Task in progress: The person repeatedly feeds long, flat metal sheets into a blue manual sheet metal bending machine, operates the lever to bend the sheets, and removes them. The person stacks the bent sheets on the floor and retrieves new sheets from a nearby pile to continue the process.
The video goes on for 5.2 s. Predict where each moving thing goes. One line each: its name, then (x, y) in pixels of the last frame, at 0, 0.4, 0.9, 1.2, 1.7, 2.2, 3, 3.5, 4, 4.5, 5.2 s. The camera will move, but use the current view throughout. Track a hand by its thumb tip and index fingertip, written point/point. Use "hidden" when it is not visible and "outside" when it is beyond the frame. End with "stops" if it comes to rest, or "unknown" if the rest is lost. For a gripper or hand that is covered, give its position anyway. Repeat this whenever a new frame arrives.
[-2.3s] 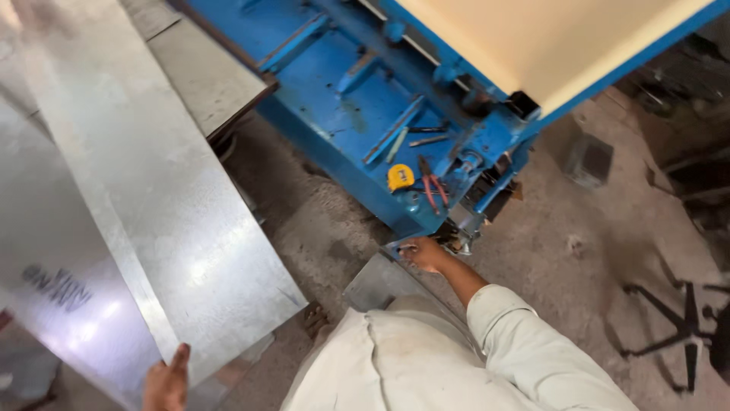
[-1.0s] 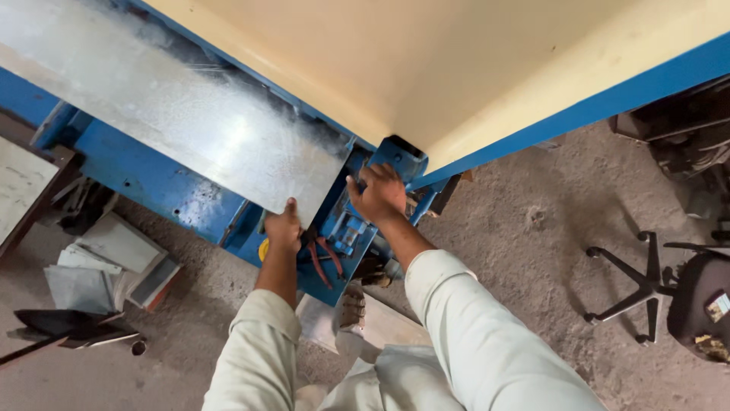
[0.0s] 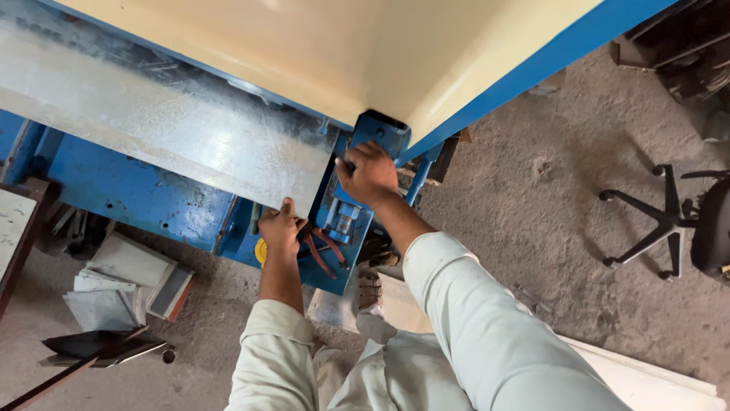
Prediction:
long galvanized metal sheet: (154, 112) (183, 112) (213, 130) (197, 119) (155, 104) (138, 104) (151, 101) (175, 110) (182, 109) (176, 107) (145, 109)
left hand: (289, 198)/(289, 202) (294, 197)/(291, 209) (299, 204)/(300, 212) (299, 202)/(299, 210) (300, 201)/(302, 214) (302, 197)/(301, 210) (305, 198)/(304, 212) (304, 197)/(303, 211) (303, 196)/(306, 210) (306, 197)/(304, 208) (321, 204)/(313, 202)
right hand: (338, 162)/(353, 169) (343, 161)/(360, 161) (373, 166)/(380, 171) (373, 165)/(381, 170) (362, 160)/(370, 165) (346, 151)/(364, 160) stops

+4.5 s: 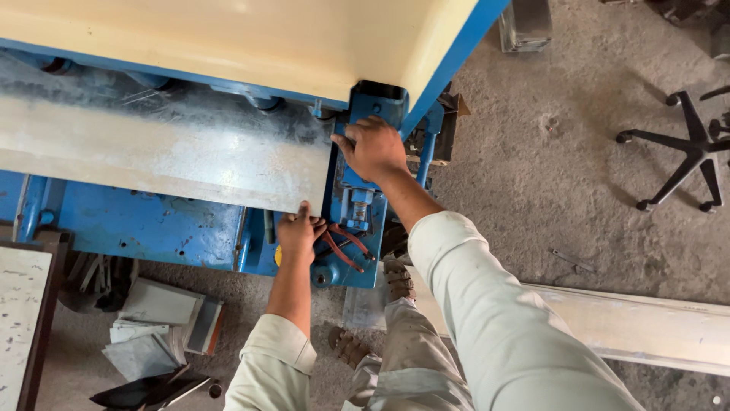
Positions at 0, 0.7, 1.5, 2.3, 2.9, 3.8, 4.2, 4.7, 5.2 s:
long galvanized metal sheet: (154, 137) (125, 146) (189, 143) (191, 143) (188, 141) (204, 149) (231, 150) (236, 150) (162, 144)
left hand: (305, 202)/(305, 214) (323, 206)/(314, 206) (328, 191)/(321, 206) (328, 191)/(321, 206) (330, 193)/(322, 205) (320, 199)/(314, 194) (317, 193)/(312, 200) (317, 195)/(311, 198) (323, 197)/(318, 203)

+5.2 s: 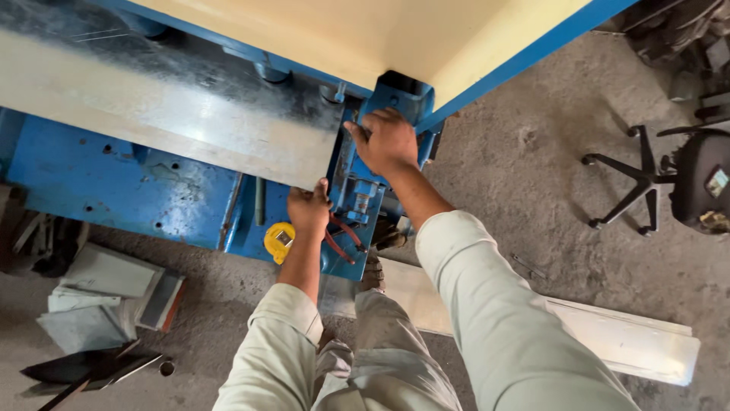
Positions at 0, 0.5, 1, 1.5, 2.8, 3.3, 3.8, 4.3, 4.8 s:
long galvanized metal sheet: (160, 97) (124, 100) (114, 122) (35, 234) outside outside outside outside (696, 409)
left hand: (324, 180)/(318, 185) (316, 178)/(313, 180) (284, 204)/(289, 201) (238, 321)/(261, 316) outside outside outside outside outside
right hand: (347, 126)/(373, 139) (346, 131)/(371, 143) (348, 139)/(373, 153) (367, 128)/(375, 138) outside outside outside outside outside

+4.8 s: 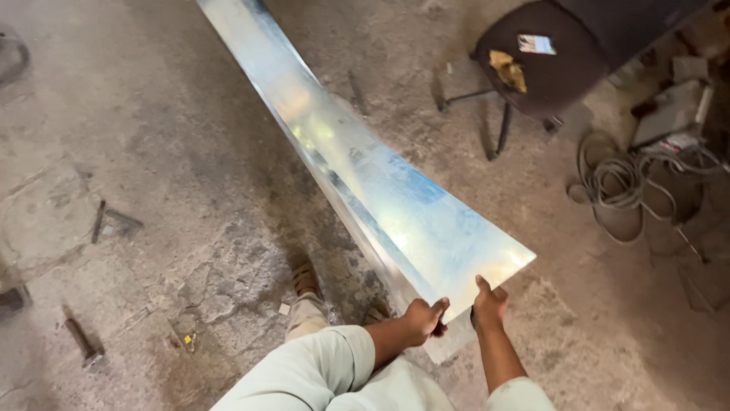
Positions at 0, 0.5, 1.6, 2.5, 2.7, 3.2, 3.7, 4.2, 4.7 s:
long galvanized metal sheet: (336, 148) (358, 173) (323, 119) stops
left hand: (447, 298)/(441, 318) (444, 340)/(435, 359) (353, 254)/(342, 255) (323, 171)/(320, 179) (306, 163)/(304, 173) (276, 158)/(273, 168) (253, 160)/(248, 173) (185, 96)/(187, 107) (175, 28)/(171, 43)
right hand: (479, 277)/(480, 292) (470, 316)/(467, 319) (427, 305)/(428, 299) (415, 250)/(419, 249) (395, 218)/(398, 215) (350, 169)/(352, 167) (320, 136)/(319, 134) (323, 83)/(323, 82) outside

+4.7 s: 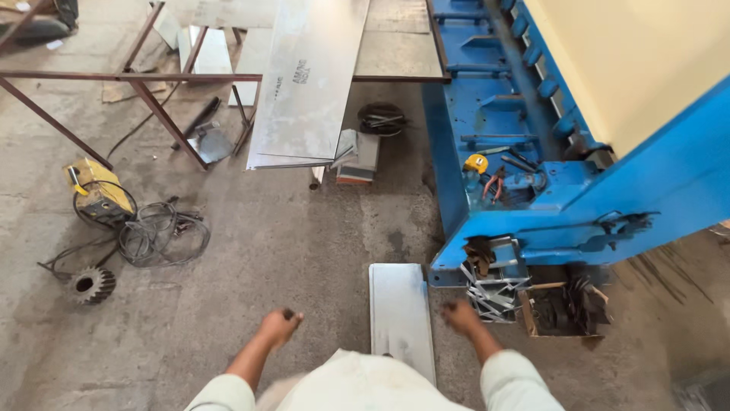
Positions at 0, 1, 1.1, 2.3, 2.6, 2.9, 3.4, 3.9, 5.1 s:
long galvanized metal sheet with AM/NS INDIA stamp: (314, 57) (344, 25) (345, 25) (397, 18) (398, 16) (399, 13) (444, 17) (473, 38) (520, 56)
left hand: (305, 316)/(294, 319) (298, 143)/(282, 154) (297, 144)/(281, 156) (335, 167)/(327, 182) (339, 167)/(336, 182) (349, 167)/(342, 182) (406, 166)/(405, 174) (425, 176)/(423, 178) (478, 169)/(474, 175)
right hand: (435, 308)/(435, 305) (402, 177)/(403, 181) (402, 177)/(403, 181) (459, 246)/(459, 248) (436, 209)/(435, 219) (432, 173)/(420, 187) (483, 195)/(485, 203) (492, 182)/(492, 187) (523, 159)/(525, 168)

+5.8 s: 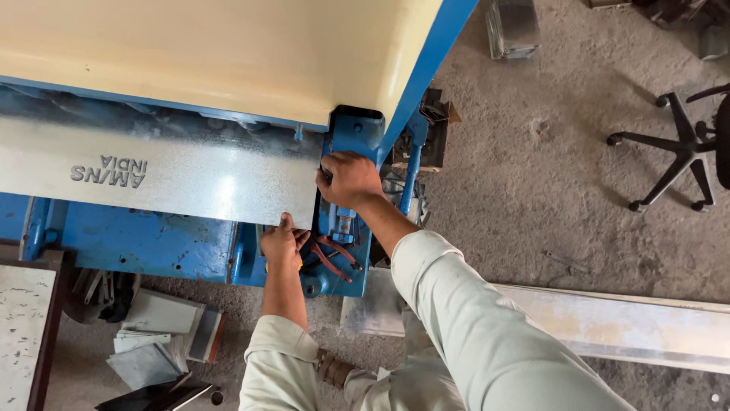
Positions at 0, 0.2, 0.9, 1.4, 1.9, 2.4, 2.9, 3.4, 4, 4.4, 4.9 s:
long galvanized metal sheet with AM/NS INDIA stamp: (148, 166) (143, 161) (222, 169) (220, 169) (210, 168) (130, 157) (123, 157) stops
left hand: (284, 214)/(291, 219) (283, 214)/(290, 220) (267, 212)/(268, 217) (266, 213)/(274, 218) (266, 208)/(271, 214) (287, 214)/(292, 224) stops
right hand: (320, 172)/(330, 172) (320, 172)/(330, 173) (305, 173)/(312, 167) (304, 172)/(312, 169) (305, 170)/(313, 168) (321, 173)/(331, 173) stops

